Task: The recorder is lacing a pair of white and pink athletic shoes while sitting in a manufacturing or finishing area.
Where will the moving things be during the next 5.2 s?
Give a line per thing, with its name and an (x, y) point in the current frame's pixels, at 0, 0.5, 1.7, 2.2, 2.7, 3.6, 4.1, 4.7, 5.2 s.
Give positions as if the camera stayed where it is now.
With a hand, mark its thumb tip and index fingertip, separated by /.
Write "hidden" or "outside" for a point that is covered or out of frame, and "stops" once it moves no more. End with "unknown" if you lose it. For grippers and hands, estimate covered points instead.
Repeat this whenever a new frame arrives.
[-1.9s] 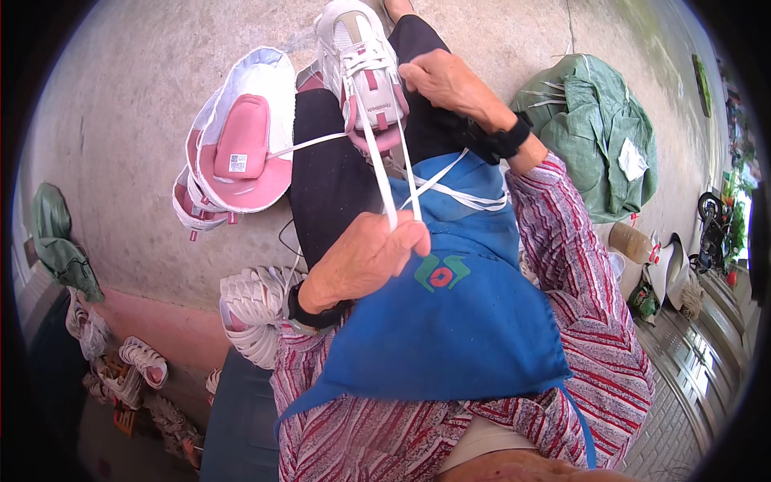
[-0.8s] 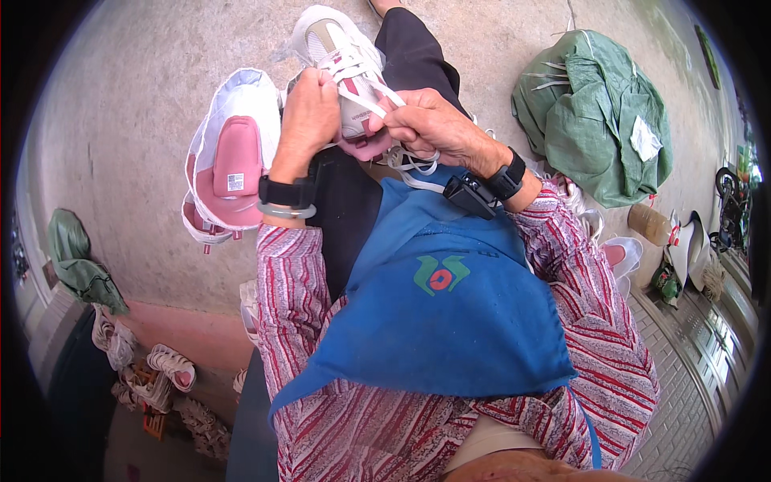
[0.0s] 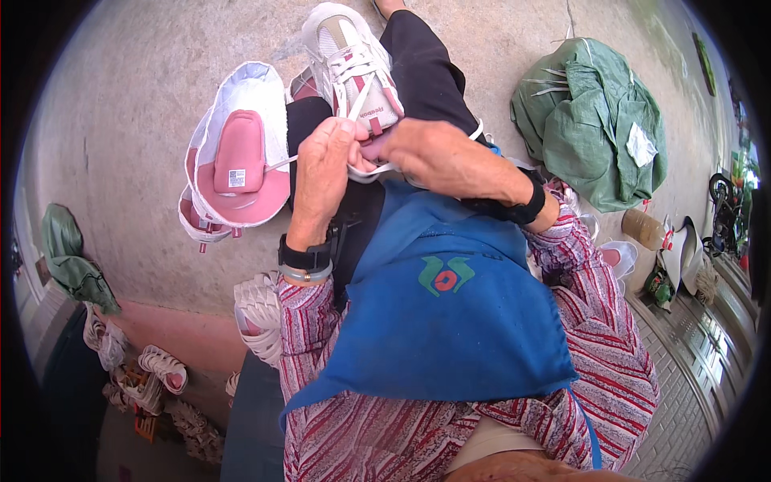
white and pink sneaker upper: (354, 80) (351, 78) (352, 90) (341, 91) (342, 96) (350, 93) (356, 89) (345, 90) (332, 84)
white shoelace: (359, 96) (370, 93) (373, 103) (358, 110) (360, 114) (354, 99) (359, 89) (343, 84) (332, 86)
left hand: (354, 120)/(370, 134) (327, 193)/(351, 210) (244, 248)/(248, 223) (298, 173)/(300, 152) (323, 173)/(324, 170) (309, 124)/(309, 121) (319, 96)/(322, 96) (328, 106)/(308, 89) (308, 106)/(307, 93)
right hand: (395, 162)/(387, 155) (433, 84)/(424, 101) (479, 71)/(475, 64) (412, 124)/(403, 100) (447, 92)/(438, 81) (431, 145)/(426, 129) (444, 132)/(437, 117) (415, 128)/(412, 120) (378, 82)/(383, 74)

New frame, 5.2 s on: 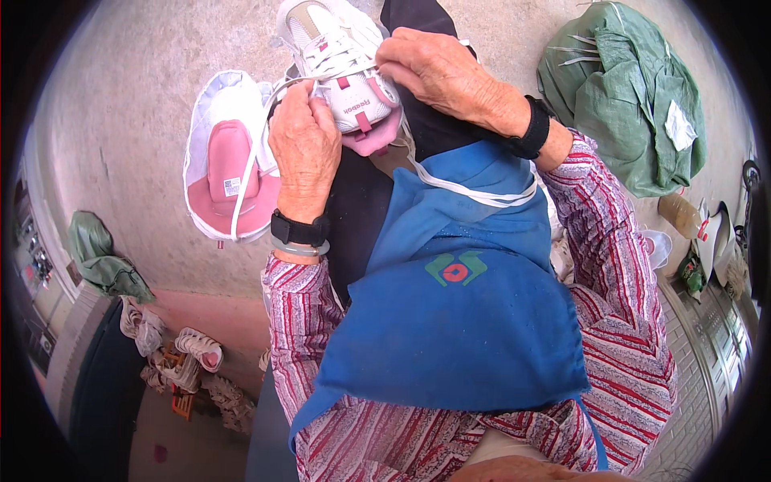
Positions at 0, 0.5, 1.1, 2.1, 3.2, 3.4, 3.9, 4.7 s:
white and pink sneaker upper: (340, 70) (338, 70) (337, 70) (353, 62) (358, 70) (356, 69) (355, 73) (351, 78)
white shoelace: (340, 72) (340, 70) (335, 72) (353, 57) (356, 61) (355, 59) (351, 64) (354, 75)
left hand: (317, 96)/(314, 82) (325, 86)/(323, 73) (347, 122)/(349, 114) (344, 82)/(342, 78) (350, 79)/(345, 76) (347, 81)/(344, 80) (347, 83)/(339, 80) (499, 170)/(499, 164)
right hand: (389, 63)/(393, 55) (377, 60)/(382, 55) (377, 50)/(388, 49) (400, 67)/(391, 49) (389, 94)/(390, 85) (381, 76)/(376, 64) (385, 88)/(381, 74) (426, 60)/(438, 66)

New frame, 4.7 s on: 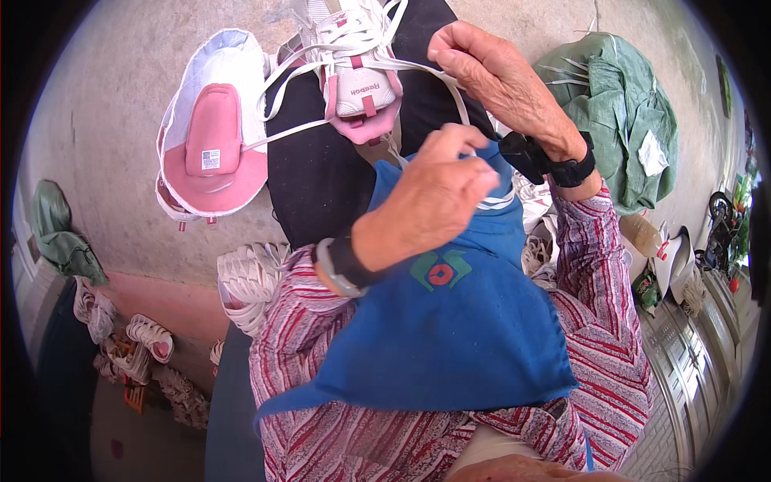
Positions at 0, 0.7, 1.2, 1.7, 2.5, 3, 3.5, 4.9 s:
white and pink sneaker upper: (355, 58) (358, 58) (358, 53) (355, 43) (352, 41) (348, 37) (345, 34) (353, 51)
white shoelace: (359, 55) (357, 53) (355, 55) (352, 55) (343, 54) (346, 44) (343, 64) (357, 62)
left hand: (491, 173)/(488, 167) (358, 100)/(362, 98) (341, 71)/(378, 71) (351, 69)/(377, 68) (366, 75)/(376, 70) (369, 124)/(381, 128) (216, 211)/(251, 246) (337, 64)/(330, 50)
right hand: (438, 54)/(446, 62) (392, 55)/(386, 43) (389, 58)/(393, 56) (390, 65)/(385, 61) (384, 80)/(379, 68) (314, 126)/(313, 114) (346, 214)/(341, 170) (390, 43)/(395, 56)

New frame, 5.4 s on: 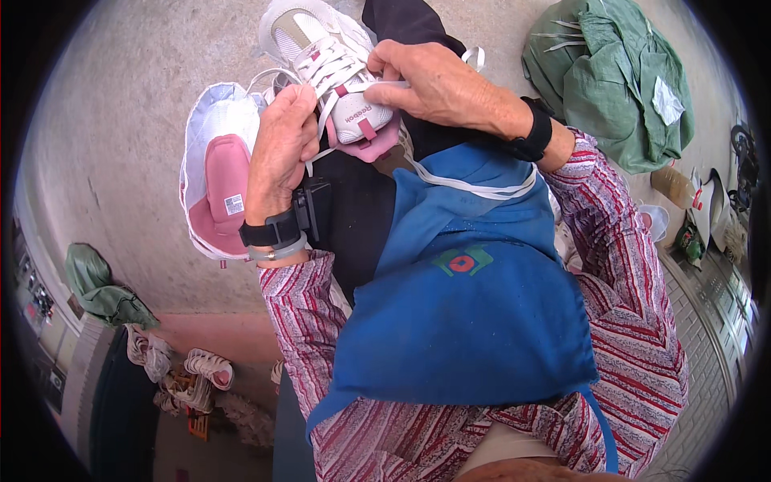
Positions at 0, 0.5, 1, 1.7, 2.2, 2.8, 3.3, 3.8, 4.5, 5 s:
white and pink sneaker upper: (335, 77) (337, 75) (344, 76) (340, 71) (337, 73) (337, 64) (338, 63) (352, 72) stops
white shoelace: (342, 84) (342, 82) (344, 78) (333, 72) (332, 72) (330, 67) (328, 53) (356, 76) (355, 79) (347, 77)
left hand: (310, 85)/(320, 96) (320, 106)/(311, 111) (341, 126)/(329, 130) (345, 106)/(337, 103) (353, 114)/(341, 112) (339, 96)/(328, 97) (347, 85)/(335, 74) (348, 87)/(343, 76) (340, 80)/(331, 73) (331, 88)/(337, 80)
right hand: (373, 77)/(383, 67) (417, 80)/(418, 74) (378, 91)/(372, 76) (363, 91)/(353, 79) (366, 99)/(361, 81) (357, 85)/(372, 66) (343, 105)/(343, 91) (380, 66)/(383, 56) (377, 84)/(372, 82) (369, 75)/(361, 63)

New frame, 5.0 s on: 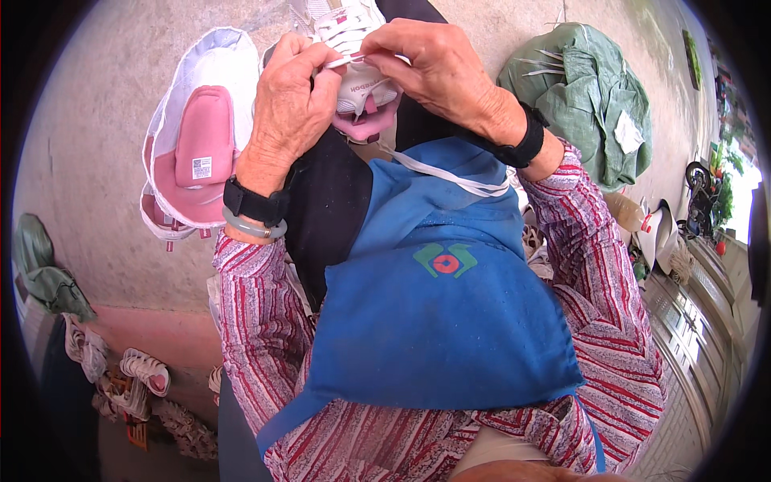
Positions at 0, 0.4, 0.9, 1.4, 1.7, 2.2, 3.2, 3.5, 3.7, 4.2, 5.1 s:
white and pink sneaker upper: (354, 53) (346, 53) (342, 53) (343, 48) (346, 49) (355, 48) (349, 52) (350, 57) (352, 57) (348, 43) (330, 44)
white shoelace: (349, 58) (351, 56) (354, 60) (351, 56) (342, 59) (352, 56) (340, 49) (348, 57) (347, 57) (359, 47) (324, 64)
left hand: (329, 66)/(336, 59) (326, 76)/(317, 92) (325, 79)/(311, 87) (268, 78)/(273, 63) (63, 245)/(65, 214) (51, 262)/(46, 229) (336, 73)/(319, 83) (327, 82)/(311, 88) (320, 79)/(306, 81) (359, 75)/(354, 60) (306, 75)/(313, 57)
right hand: (374, 59)/(368, 46) (395, 55)/(393, 33) (475, 75)/(469, 65) (456, 62)/(444, 47) (394, 66)/(388, 53) (420, 50)/(416, 43) (370, 51)/(374, 44) (379, 54)/(380, 51) (382, 55)/(379, 46) (381, 62)/(387, 74) (340, 65)/(329, 59)

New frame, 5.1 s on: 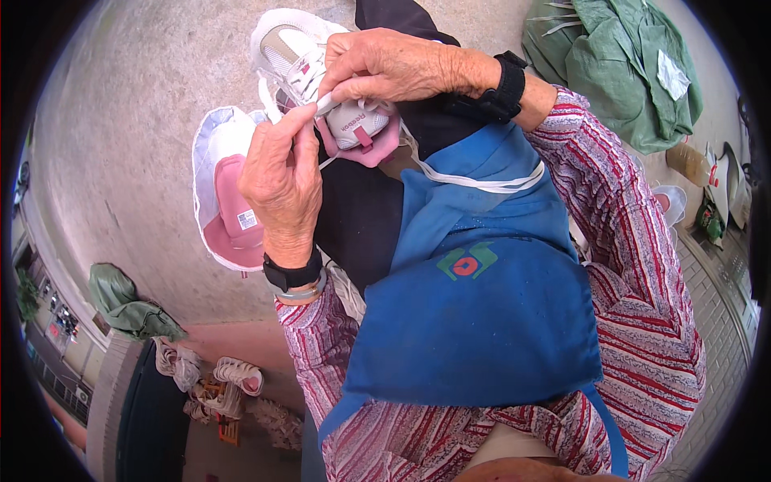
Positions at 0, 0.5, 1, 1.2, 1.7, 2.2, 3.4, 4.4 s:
white and pink sneaker upper: (320, 82) (332, 86) (331, 83) (331, 81) (341, 81) (345, 82) (351, 79) (353, 84)
white shoelace: (323, 101) (337, 99) (334, 94) (336, 92) (345, 87) (347, 84) (350, 78) (338, 88)
left hand: (309, 119)/(307, 103) (300, 143)/(295, 139) (221, 245)/(207, 232) (272, 184)/(257, 158) (316, 157)/(311, 133) (347, 144)/(350, 148) (309, 135)/(319, 134) (324, 117)/(321, 110)
right hand: (339, 96)/(330, 91) (354, 84)/(360, 83) (384, 73)/(370, 58) (410, 78)/(395, 68) (442, 29)/(440, 21) (409, 89)/(407, 80) (464, 117)/(454, 106) (371, 87)/(365, 80)

